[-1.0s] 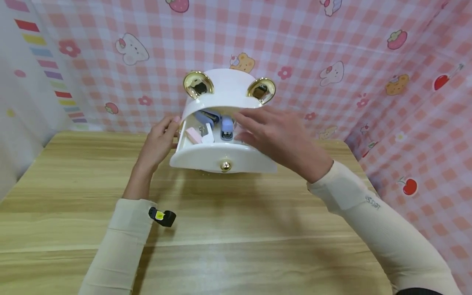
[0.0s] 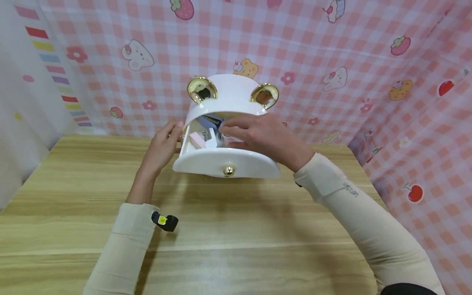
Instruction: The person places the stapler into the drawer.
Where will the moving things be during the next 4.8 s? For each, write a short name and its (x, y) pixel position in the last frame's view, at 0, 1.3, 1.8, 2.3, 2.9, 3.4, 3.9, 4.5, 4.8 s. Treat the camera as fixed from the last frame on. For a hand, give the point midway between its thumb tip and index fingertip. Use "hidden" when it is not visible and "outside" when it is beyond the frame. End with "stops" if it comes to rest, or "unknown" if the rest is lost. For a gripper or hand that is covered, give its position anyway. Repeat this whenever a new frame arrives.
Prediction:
white drawer with gold knob: (227, 158) (227, 158) (227, 158) (227, 158) (227, 159) (227, 159) (227, 155) (229, 141) (229, 134)
right hand: (223, 140) (238, 137) (262, 136) (261, 151) (231, 178) (230, 173) (230, 168) (235, 153) (234, 146)

